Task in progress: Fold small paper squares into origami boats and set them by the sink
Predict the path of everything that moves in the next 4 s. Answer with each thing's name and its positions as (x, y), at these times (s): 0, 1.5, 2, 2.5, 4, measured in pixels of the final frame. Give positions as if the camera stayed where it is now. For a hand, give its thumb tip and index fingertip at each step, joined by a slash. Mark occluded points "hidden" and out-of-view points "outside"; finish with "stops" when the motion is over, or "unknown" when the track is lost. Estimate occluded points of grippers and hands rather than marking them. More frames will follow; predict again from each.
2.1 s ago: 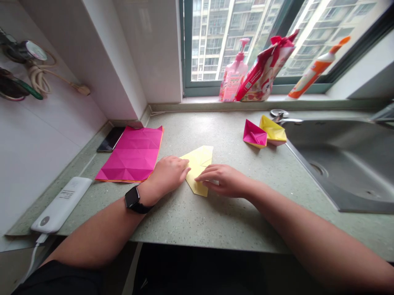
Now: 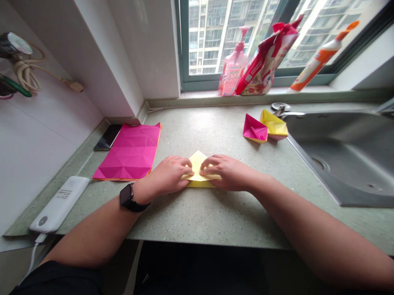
left hand: (187, 180)/(191, 179) (186, 168)/(198, 159) (192, 175)/(201, 175) (190, 179)/(202, 176) (191, 178)/(195, 182)
right hand: (210, 181)/(200, 180) (212, 164)/(214, 167) (217, 158)/(219, 159) (206, 171)/(211, 170) (205, 173)/(200, 175)

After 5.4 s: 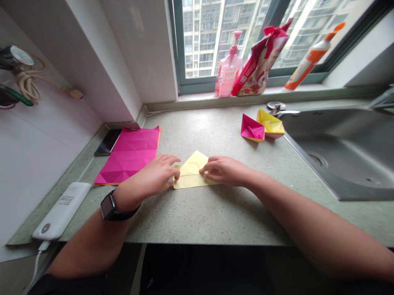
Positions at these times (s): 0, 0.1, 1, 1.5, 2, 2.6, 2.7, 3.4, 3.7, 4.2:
pale yellow folded origami paper: (195, 171) (195, 171) (213, 150) (209, 164) (200, 164) (197, 165) (198, 165) (198, 166) (197, 165) (198, 162)
left hand: (172, 184)/(175, 184) (173, 184)/(176, 185) (181, 165)/(186, 149) (200, 186)/(208, 181) (201, 184)/(201, 174) (203, 189)/(202, 173) (203, 189)/(199, 176) (186, 182)/(191, 182) (188, 174)/(189, 175) (185, 167)/(196, 163)
right hand: (206, 177)/(200, 177) (206, 177)/(200, 176) (213, 156)/(210, 155) (213, 159)/(209, 157) (213, 163)/(205, 162) (205, 171)/(205, 174) (204, 174)/(203, 176) (210, 173)/(208, 177) (208, 169)/(203, 169) (210, 161)/(202, 157)

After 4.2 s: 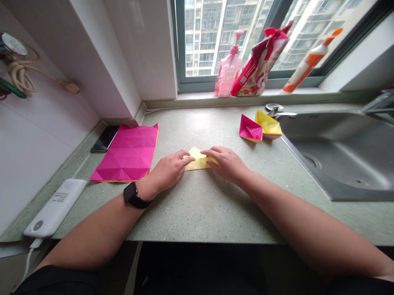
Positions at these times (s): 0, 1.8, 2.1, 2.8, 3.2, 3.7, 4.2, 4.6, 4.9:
pale yellow folded origami paper: (196, 161) (197, 161) (197, 161) (194, 161) (198, 166) (203, 167) (198, 162) stops
right hand: (208, 161)/(200, 156) (222, 164)/(216, 148) (223, 160)/(217, 148) (209, 167)/(206, 169) (207, 162)/(199, 161) (201, 155)/(197, 149) (210, 147)/(202, 149) (205, 156)/(199, 159) (207, 165)/(206, 171)

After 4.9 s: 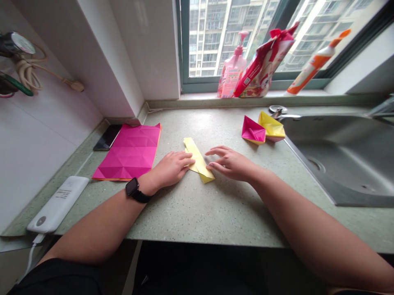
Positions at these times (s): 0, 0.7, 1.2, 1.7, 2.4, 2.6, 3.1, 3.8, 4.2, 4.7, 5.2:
pale yellow folded origami paper: (198, 161) (192, 160) stops
left hand: (188, 168)/(195, 164) (189, 169)/(190, 168) (195, 176)/(202, 177) (195, 177)/(204, 176) (196, 178)/(206, 177) (197, 179)/(206, 177) (208, 187)/(211, 174) (201, 179)/(200, 180) (196, 176)/(198, 176) (193, 173)/(195, 177) (191, 176)/(205, 175)
right hand: (208, 166)/(208, 171) (212, 171)/(210, 174) (212, 172)/(210, 175) (208, 170)/(208, 173) (208, 169)/(207, 170) (208, 169)/(206, 166) (210, 166)/(206, 165) (207, 170)/(205, 165) (205, 171)/(205, 164) (196, 170)/(200, 162) (208, 174)/(207, 153)

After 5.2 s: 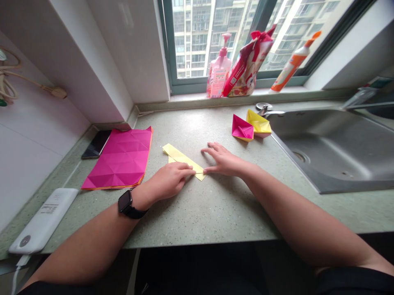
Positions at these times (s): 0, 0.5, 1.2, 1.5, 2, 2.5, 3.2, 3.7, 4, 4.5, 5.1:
pale yellow folded origami paper: (182, 160) (184, 160) (186, 164) (187, 165) (193, 157) stops
left hand: (185, 178)/(198, 175) (193, 183)/(203, 173) (165, 155)/(171, 154) (165, 153)/(171, 152) (176, 159)/(174, 163) (189, 169)/(191, 171) (188, 168)/(191, 165) (187, 173)/(191, 172) (184, 179)/(189, 182) (179, 181)/(189, 186) (178, 180)/(187, 188)
right hand: (202, 174)/(200, 153) (200, 168)/(198, 162) (205, 166)/(200, 165) (203, 163)/(199, 159) (203, 159)/(197, 158) (201, 169)/(196, 171) (200, 171)/(193, 172) (198, 173)/(192, 174) (198, 174)/(192, 175) (193, 181)/(188, 180) (198, 171)/(196, 171)

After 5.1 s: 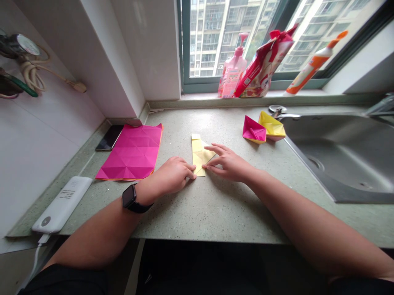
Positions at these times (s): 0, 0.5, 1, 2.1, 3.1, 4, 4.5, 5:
pale yellow folded origami paper: (201, 155) (202, 154) (203, 155) (203, 145) (198, 158) (186, 157) stops
left hand: (187, 177)/(195, 186) (185, 174)/(195, 175) (199, 185)/(195, 169) (183, 153)/(183, 135) (189, 168)/(191, 170) (198, 176)/(203, 175) (200, 177)/(208, 172) (200, 175)/(202, 179)
right hand: (206, 169)/(205, 170) (215, 158)/(208, 145) (218, 150)/(212, 150) (221, 145)/(221, 134) (208, 164)/(202, 158) (209, 165)/(209, 168) (208, 164)/(207, 164) (202, 167)/(203, 159)

